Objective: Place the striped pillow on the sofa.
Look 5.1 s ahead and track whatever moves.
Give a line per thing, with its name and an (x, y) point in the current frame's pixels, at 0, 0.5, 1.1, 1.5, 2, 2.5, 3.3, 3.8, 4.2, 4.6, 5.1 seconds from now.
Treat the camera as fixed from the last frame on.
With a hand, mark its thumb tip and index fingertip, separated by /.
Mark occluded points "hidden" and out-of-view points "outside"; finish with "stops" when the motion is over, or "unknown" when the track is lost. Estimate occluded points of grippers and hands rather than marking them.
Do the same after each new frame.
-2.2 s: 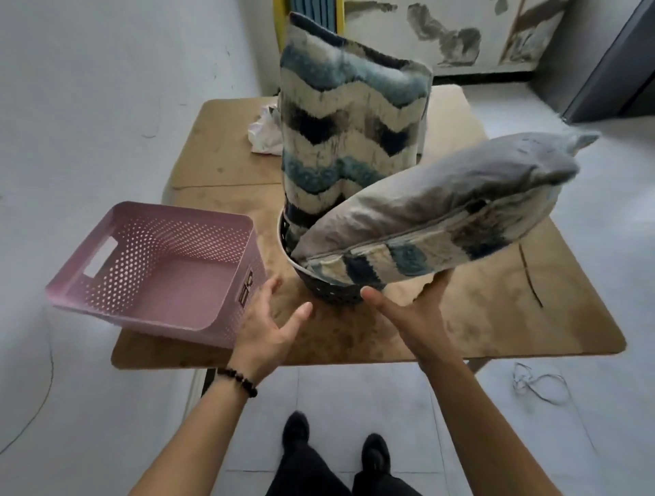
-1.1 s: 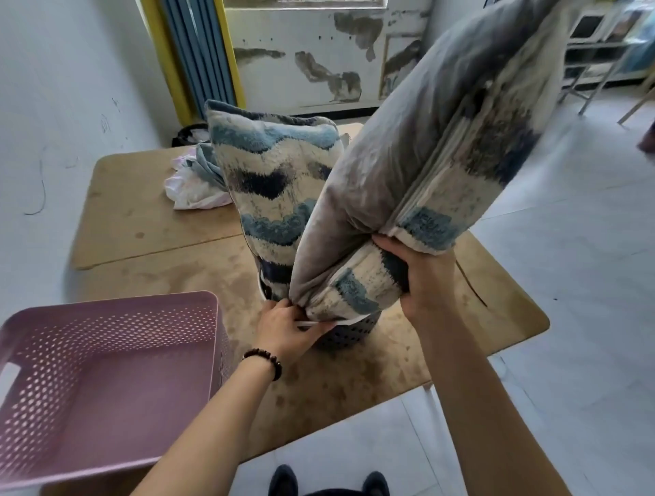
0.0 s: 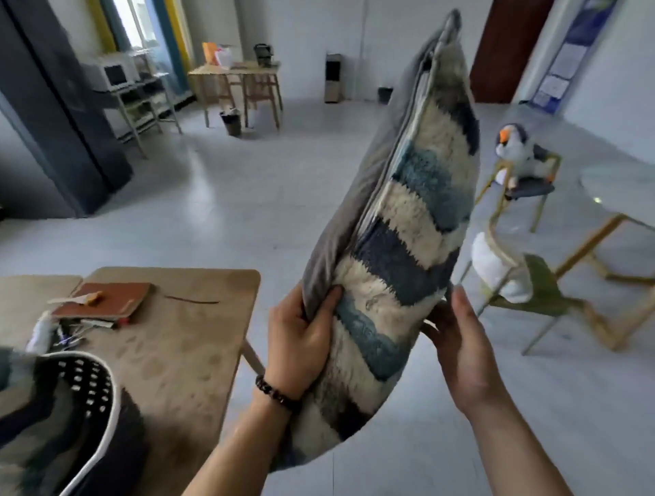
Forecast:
blue and cream zigzag striped pillow: (389, 245) outside outside outside outside outside outside outside outside outside outside
left hand: (334, 292)/(333, 303) outside outside outside outside outside outside outside outside outside outside
right hand: (453, 283)/(425, 264) outside outside outside outside outside outside outside outside outside outside

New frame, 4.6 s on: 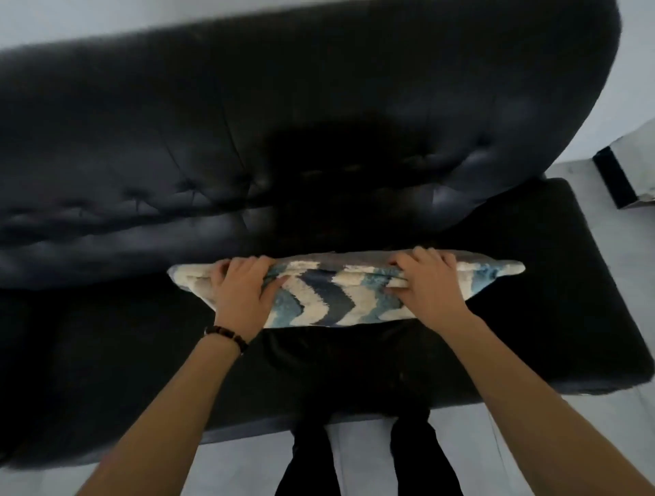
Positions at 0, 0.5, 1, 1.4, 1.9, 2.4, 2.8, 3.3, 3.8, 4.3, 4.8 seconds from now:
blue and cream zigzag striped pillow: (338, 289) (330, 253) (325, 245) (322, 248) (313, 252) (324, 245) (324, 253) (314, 260) (318, 261) (323, 246) (327, 262)
left hand: (281, 272)/(270, 271) (293, 232)/(284, 230) (291, 215)/(277, 214) (287, 213)/(278, 227) (281, 257)/(267, 241) (280, 247)/(262, 231) (294, 279)/(259, 277) (294, 291)/(266, 296) (272, 273)/(251, 278) (288, 232)/(259, 222) (314, 272)/(295, 253)
right hand: (387, 294)/(394, 268) (362, 232)/(367, 214) (351, 217)/(360, 196) (355, 215)/(367, 202) (331, 249)/(329, 227) (370, 237)/(389, 202) (354, 280)/(380, 254) (335, 288)/(372, 274) (387, 261)/(409, 269) (365, 221)/(401, 211) (357, 265)/(374, 239)

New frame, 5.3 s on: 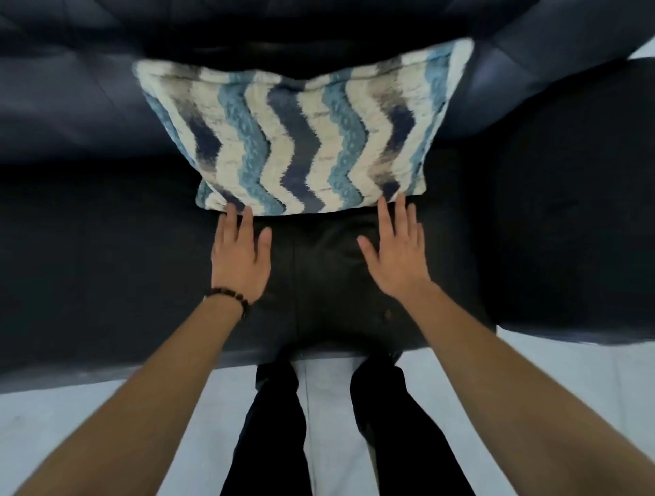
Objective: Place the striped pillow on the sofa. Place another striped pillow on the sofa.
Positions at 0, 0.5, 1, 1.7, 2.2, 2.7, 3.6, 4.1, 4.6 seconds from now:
left hand: (263, 233)/(244, 212) outside unknown
right hand: (364, 237)/(388, 201) outside unknown

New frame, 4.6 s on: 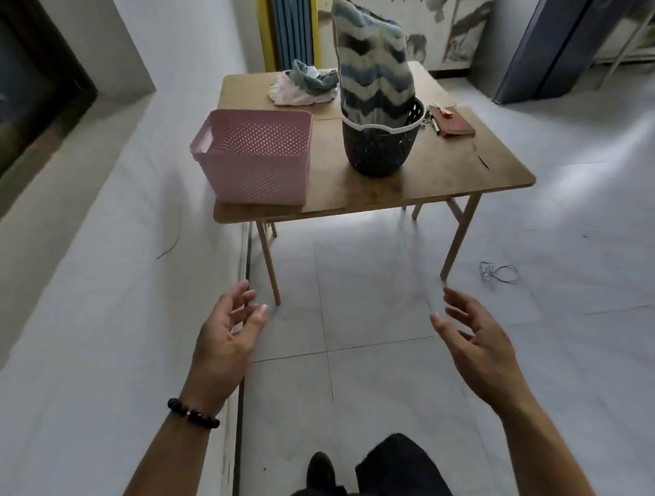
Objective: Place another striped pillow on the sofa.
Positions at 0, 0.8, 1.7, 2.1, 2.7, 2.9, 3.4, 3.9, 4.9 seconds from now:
blue and cream zigzag striped pillow: (375, 70) (375, 70) (376, 50) outside outside outside (641, 290) hidden hidden
left hand: (261, 308)/(249, 280) (338, 110)/(327, 102) (364, 59)/(358, 52) outside outside outside (600, 197)/(595, 215) outside unknown
right hand: (433, 318)/(442, 288) (399, 110)/(404, 102) (406, 129)/(419, 114) (428, 45)/(427, 69) outside (464, 28)/(492, 29) (636, 384)/(644, 377) unknown

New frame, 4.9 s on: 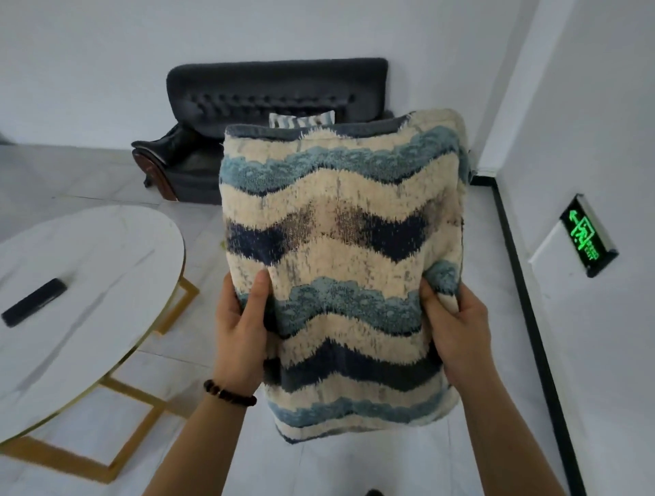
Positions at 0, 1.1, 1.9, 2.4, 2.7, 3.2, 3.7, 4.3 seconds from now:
blue and cream zigzag striped pillow: (346, 266) (352, 60) (248, 49) (208, 58) (203, 61) (215, 105) (224, 136) (212, 115)
left hand: (264, 275)/(264, 255) (332, 58)/(326, 60) (231, 55)/(230, 51) (197, 59)/(189, 63) (204, 63)/(189, 50) (208, 109)/(205, 104) (214, 138)/(211, 134) (202, 110)/(196, 108)
right hand: (420, 281)/(421, 274) (375, 68)/(372, 63) (269, 54)/(268, 55) (227, 62)/(228, 60) (217, 68)/(216, 63) (217, 103)/(219, 102) (234, 138)/(236, 131) (227, 113)/(229, 111)

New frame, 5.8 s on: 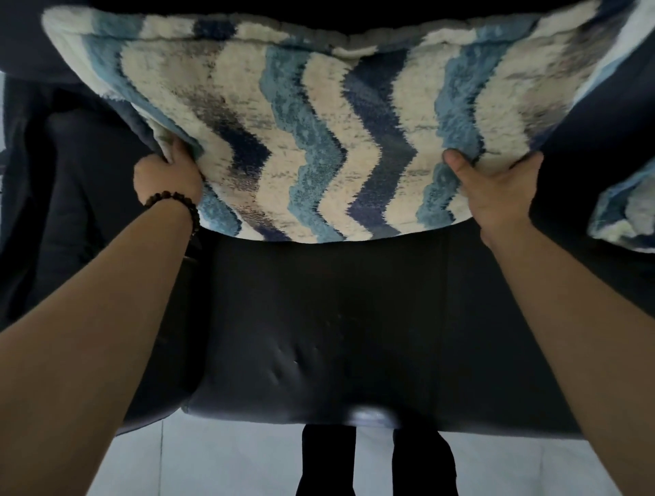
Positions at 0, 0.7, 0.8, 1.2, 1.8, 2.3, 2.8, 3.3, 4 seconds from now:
blue and cream zigzag striped pillow: (343, 128) (347, 105) (351, 108) (345, 119) (343, 142) (348, 133) (358, 102) (350, 110) (344, 119)
left hand: (171, 138)/(184, 170) (290, 87)/(268, 19) (293, 97)/(273, 29) (259, 177)/(211, 136) (285, 221)/(223, 213) (237, 181)/(180, 170) (261, 36)/outside (258, 45)/outside (287, 198)/(242, 172)
right hand: (446, 144)/(504, 141) (385, 126)/(409, 17) (442, 131)/(496, 20) (362, 218)/(355, 174) (370, 237)/(430, 189) (406, 207)/(459, 163) (438, 90)/outside (429, 198)/(428, 152) (420, 220)/(424, 173)

